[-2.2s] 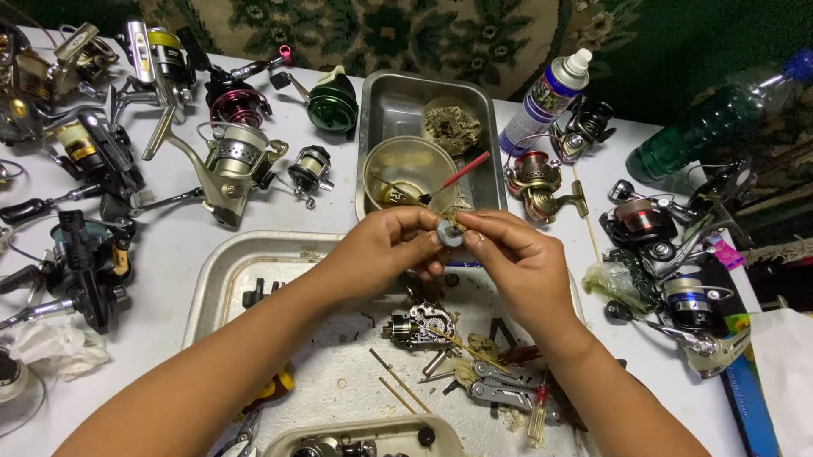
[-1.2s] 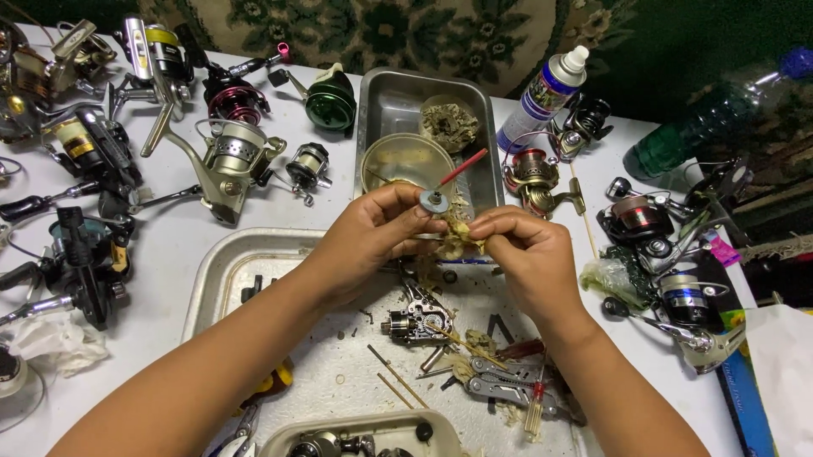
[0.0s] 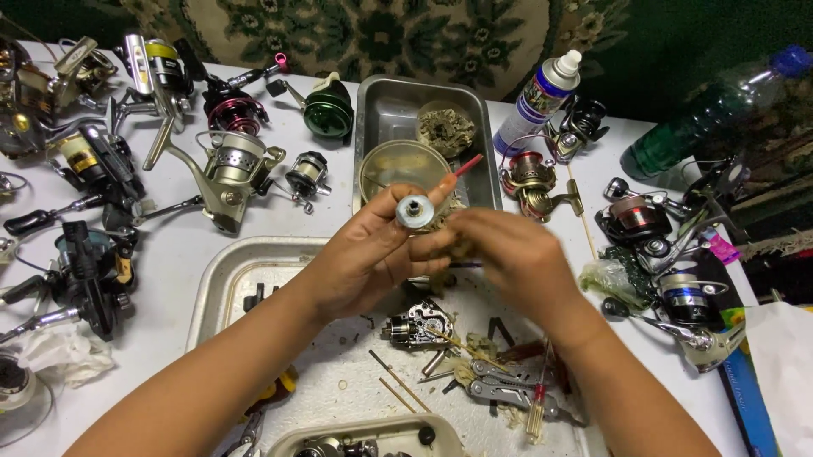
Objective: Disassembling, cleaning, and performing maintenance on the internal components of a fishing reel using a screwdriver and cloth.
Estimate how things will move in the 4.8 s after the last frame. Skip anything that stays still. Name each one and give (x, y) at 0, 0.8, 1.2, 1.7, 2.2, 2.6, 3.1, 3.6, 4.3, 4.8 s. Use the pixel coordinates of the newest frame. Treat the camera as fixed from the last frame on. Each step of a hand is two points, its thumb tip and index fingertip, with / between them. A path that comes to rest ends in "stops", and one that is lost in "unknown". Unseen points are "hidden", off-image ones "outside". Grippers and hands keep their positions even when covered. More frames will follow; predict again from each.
small round silver gear: (414, 211) (473, 323) hidden hidden hidden hidden hidden hidden hidden hidden
stained yellowish cloth: (442, 260) (449, 236) (501, 264) (444, 258) (426, 247) (487, 231) (494, 243) (437, 243) (445, 258) (480, 276)
left hand: (411, 229)/(431, 207) (459, 314)/(469, 307) (459, 321)/(463, 330) (437, 313)/(453, 331) (436, 328)/(450, 327) (439, 360)/(472, 360) (457, 357)/(460, 351) (438, 306)/(447, 325) (417, 323)/(438, 321) (430, 328)/(478, 334)
right hand: (470, 246)/(451, 225) (474, 248)/(452, 252) (516, 256)/(510, 237) (445, 299)/(433, 273) (435, 263)/(426, 250) (497, 208)/(476, 194) (518, 221)/(499, 217) (447, 251)/(436, 237) (466, 270)/(439, 256) (513, 276)/(490, 268)

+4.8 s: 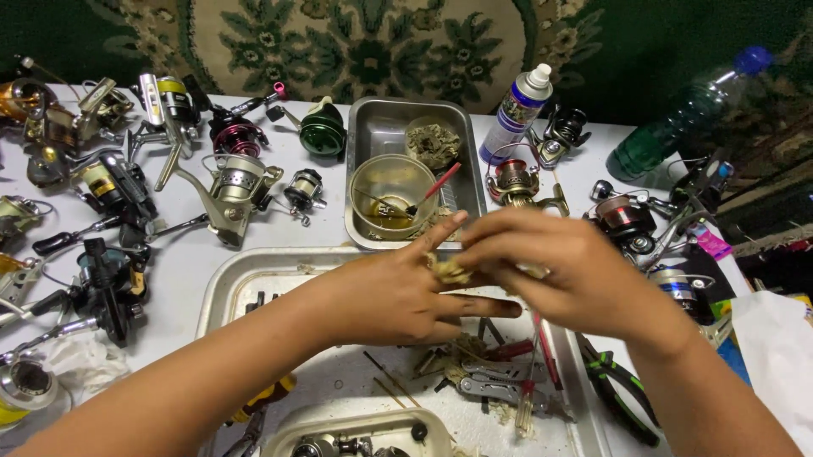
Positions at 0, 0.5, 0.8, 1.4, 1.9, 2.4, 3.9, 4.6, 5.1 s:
small round silver gear: hidden hidden hidden (475, 326) (488, 331) (456, 275) (299, 285) stops
stained yellowish cloth: (453, 270) (530, 252) (444, 223) (420, 282) (432, 232) (434, 280) (460, 293) (492, 288) (496, 291)
left hand: (418, 326)/(463, 330) (448, 323)/(460, 323) (474, 333)/(488, 341) (465, 315)/(474, 315) (477, 317)/(484, 324) (456, 271)/(461, 276) (297, 293)/(306, 283) (291, 288)/(296, 273) (295, 291)/(301, 272)
right hand: (484, 269)/(461, 262) (553, 232)/(538, 217) (482, 246)/(465, 210) (443, 260)/(425, 256) (450, 254)/(433, 248) (465, 257)/(450, 254) (468, 274)/(455, 269) (485, 297)/(488, 287) (485, 331)/(493, 326)

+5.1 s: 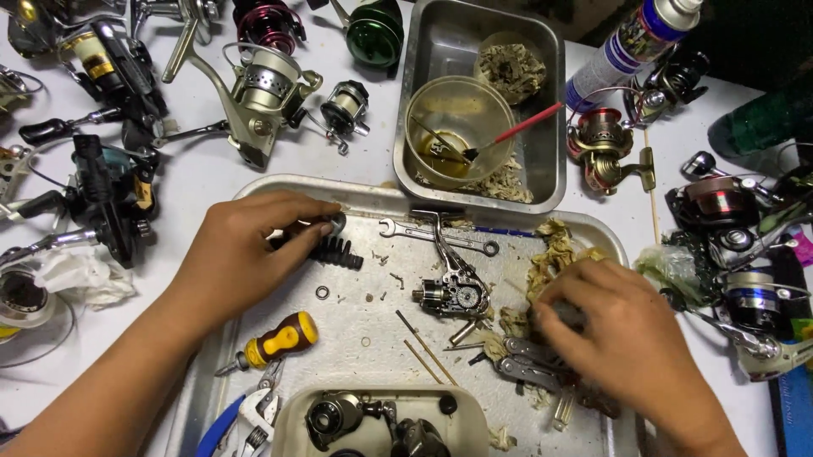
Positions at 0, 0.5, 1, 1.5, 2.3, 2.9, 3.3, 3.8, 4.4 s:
thin metal shaft with end block: (434, 136) (434, 136) (434, 136) (434, 136) hidden hidden hidden hidden (470, 131)
left hand: (330, 235)/(339, 213) (300, 235)/(332, 205) (303, 234)/(324, 212) (301, 232)/(324, 209) (317, 233)/(325, 211) (437, 149)/(431, 147) (440, 143)/(435, 149) (438, 132)/(438, 139) (461, 123)/(468, 108)
right hand: (539, 311)/(547, 305) (556, 268)/(567, 256) (346, 363)/(362, 344) (465, 234)/(438, 209) (469, 105)/(457, 126) (503, 172)/(515, 115) (504, 143)/(502, 135) (501, 137)/(497, 135) (493, 143)/(484, 137)

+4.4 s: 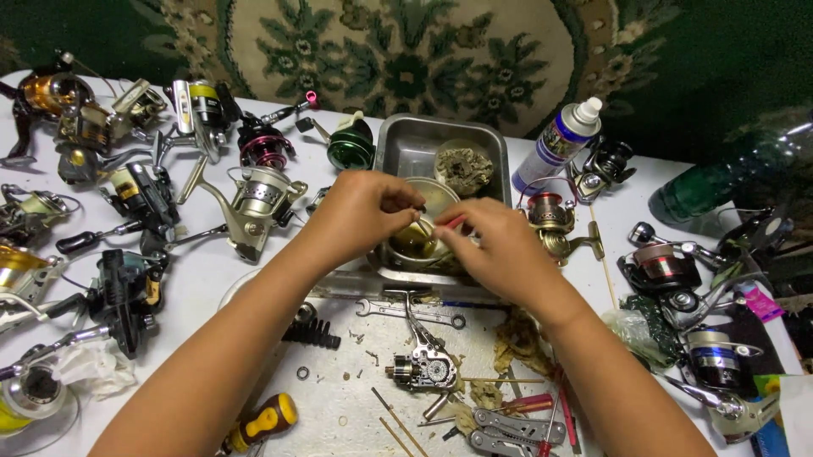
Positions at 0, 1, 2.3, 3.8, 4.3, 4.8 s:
red-handled brush: (452, 225) (461, 227) (472, 218) (455, 235) (474, 211) (467, 229)
right hand: (441, 234)/(434, 229) (457, 231)/(451, 226) (482, 220)/(471, 218) (440, 232)/(443, 239) (488, 215)/(476, 211) (482, 227)/(469, 228)

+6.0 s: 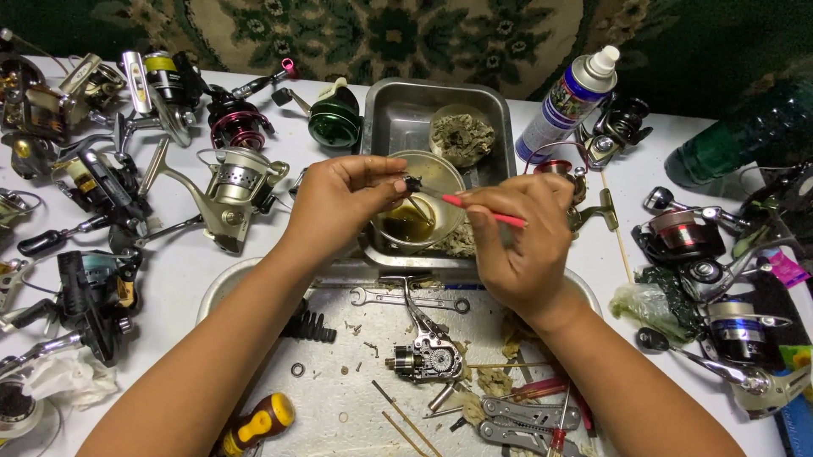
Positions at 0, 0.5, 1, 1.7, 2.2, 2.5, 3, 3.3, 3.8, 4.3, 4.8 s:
red-handled brush: (466, 204) (463, 200) (462, 198) (455, 202) (463, 195) (466, 198) (462, 210) (466, 203) (442, 229) (461, 211) (460, 208)
right hand: (477, 210)/(466, 205) (476, 207)/(463, 202) (474, 204)/(465, 200) (462, 212)/(453, 204) (476, 202)/(466, 198) (470, 209)/(463, 199) (460, 220)/(453, 211) (472, 203)/(464, 201) (424, 226)/(432, 231) (464, 210)/(457, 209) (463, 216)/(453, 207)

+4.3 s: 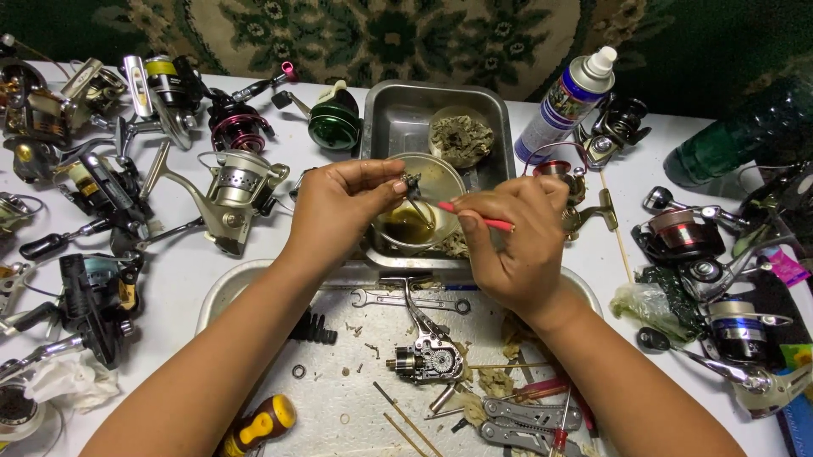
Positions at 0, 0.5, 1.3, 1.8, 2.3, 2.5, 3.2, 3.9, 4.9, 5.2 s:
thin metal shaft with end block: (414, 204) (414, 204) (412, 203) (411, 201) (415, 204) (413, 202) (415, 208) (415, 215) (413, 207) (429, 217)
left hand: (403, 188)/(401, 166) (402, 186)/(401, 164) (399, 176)/(401, 167) (402, 175)/(400, 170) (404, 180)/(404, 172) (404, 189)/(401, 162) (410, 200)/(416, 167) (409, 202)/(420, 164) (401, 199)/(405, 159) (424, 219)/(436, 174)
right hand: (463, 210)/(455, 209) (461, 215)/(452, 207) (457, 222)/(450, 212) (460, 222)/(451, 208) (457, 222)/(450, 210) (456, 200)/(452, 196) (458, 190)/(460, 167) (543, 315)/(530, 299) (545, 334)/(531, 325) (535, 289)/(524, 274)

